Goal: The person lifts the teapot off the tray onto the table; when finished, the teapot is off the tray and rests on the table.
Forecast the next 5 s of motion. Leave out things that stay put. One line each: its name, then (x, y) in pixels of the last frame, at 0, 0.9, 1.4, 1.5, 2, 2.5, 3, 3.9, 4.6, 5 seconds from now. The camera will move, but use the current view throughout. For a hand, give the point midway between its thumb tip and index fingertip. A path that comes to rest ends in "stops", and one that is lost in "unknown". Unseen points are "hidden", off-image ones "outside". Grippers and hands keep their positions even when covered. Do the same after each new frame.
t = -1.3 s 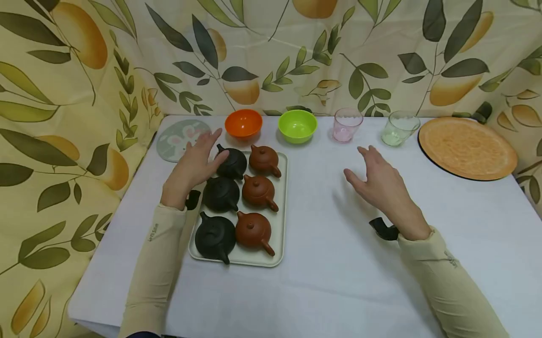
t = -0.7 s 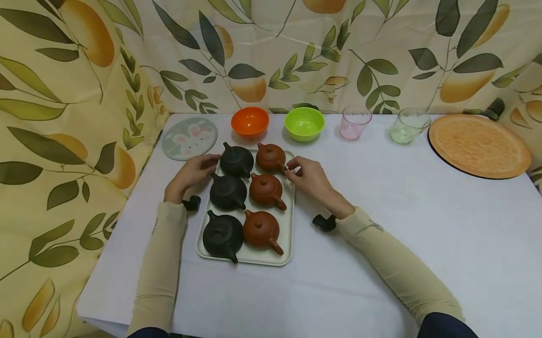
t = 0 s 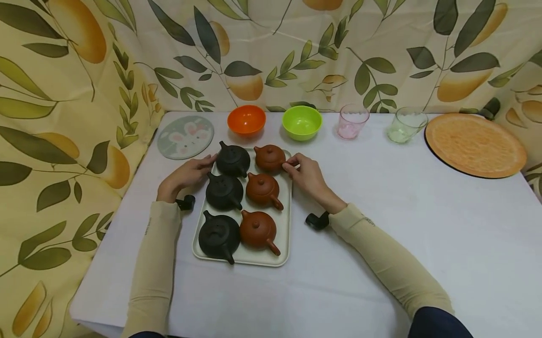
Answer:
small brown clay teapot: (269, 158) (307, 156) (320, 157) stops
medium brown clay teapot: (263, 190) (263, 190) (263, 190) (263, 190) (263, 190) (263, 190) (265, 190) (291, 189) (343, 197) (367, 185)
right hand: (294, 165) (336, 162) (346, 167) (346, 168) (332, 167) (289, 203) (290, 199) (319, 200) (371, 209) (395, 198)

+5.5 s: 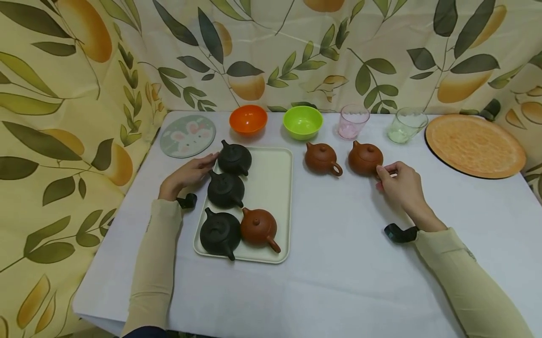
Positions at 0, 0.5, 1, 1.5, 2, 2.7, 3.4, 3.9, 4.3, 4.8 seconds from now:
large brown clay teapot: (258, 227) (258, 227) (258, 227) (258, 227) (258, 224) (264, 223) (314, 202) (354, 202) (388, 199) (413, 178)
right hand: (388, 170) (385, 165) (353, 175) (291, 239) (286, 233) (294, 227) (344, 214) (383, 216) (417, 213) (438, 193)

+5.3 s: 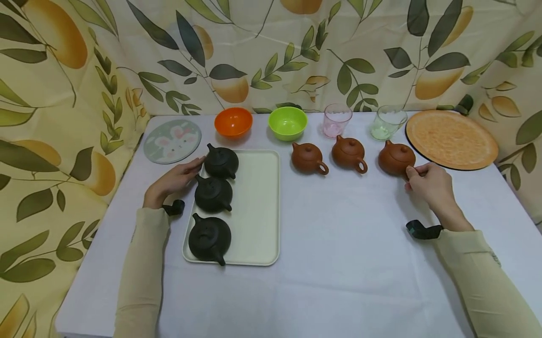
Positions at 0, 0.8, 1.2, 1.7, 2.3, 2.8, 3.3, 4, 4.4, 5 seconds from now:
large black clay teapot: (209, 238) (209, 238) (209, 238) (209, 238) (209, 236) (214, 234) (221, 237) (239, 231) (267, 222) (311, 216)
right hand: (418, 171) (414, 158) (340, 177) (259, 228) (234, 249) (243, 237) (249, 240) (269, 236) (297, 230) (340, 225)

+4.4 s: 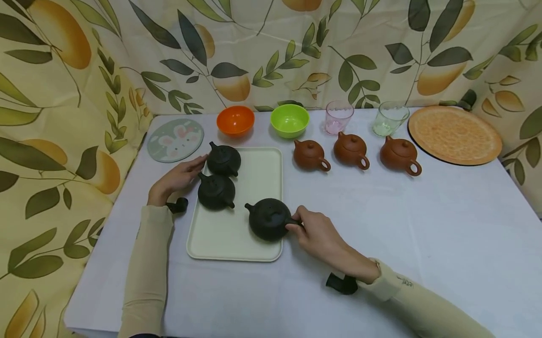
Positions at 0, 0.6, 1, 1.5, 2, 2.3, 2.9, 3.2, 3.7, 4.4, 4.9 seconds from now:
large black clay teapot: (270, 219) (314, 213) (344, 206) (383, 201) (411, 201) (417, 200) (410, 198) stops
right hand: (299, 226) (343, 222) (371, 218) (410, 215) (441, 215) (447, 215) (438, 200) (399, 191) (311, 188) (244, 196) (238, 201)

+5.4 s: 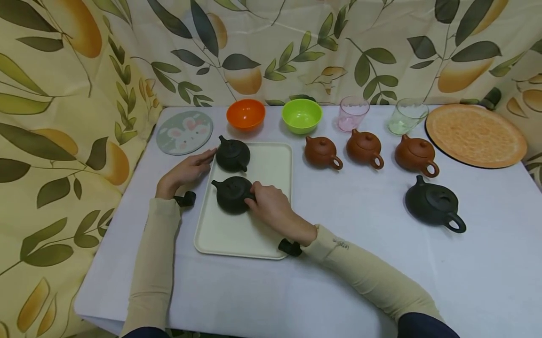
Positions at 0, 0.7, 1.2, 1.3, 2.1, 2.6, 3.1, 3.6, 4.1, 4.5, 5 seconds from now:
medium black clay teapot: (235, 194) (239, 199) (262, 200) (268, 200) (320, 196) (343, 196) (368, 193) stops
right hand: (259, 197) (266, 203) (289, 207) (295, 207) (348, 205) (372, 208) (394, 207) (400, 206) (401, 200) (362, 188) (292, 186)

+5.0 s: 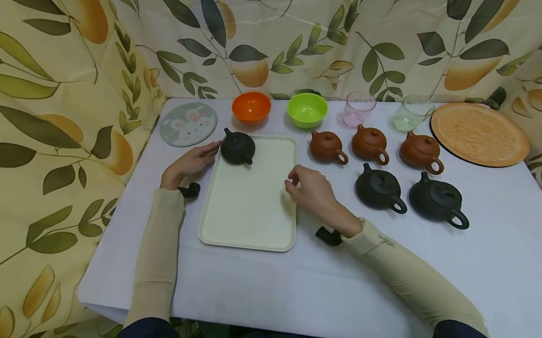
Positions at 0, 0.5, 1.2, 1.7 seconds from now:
small black clay teapot: (238, 147) (238, 147) (247, 158) hidden
right hand: (298, 181) (260, 160) (268, 163) unknown

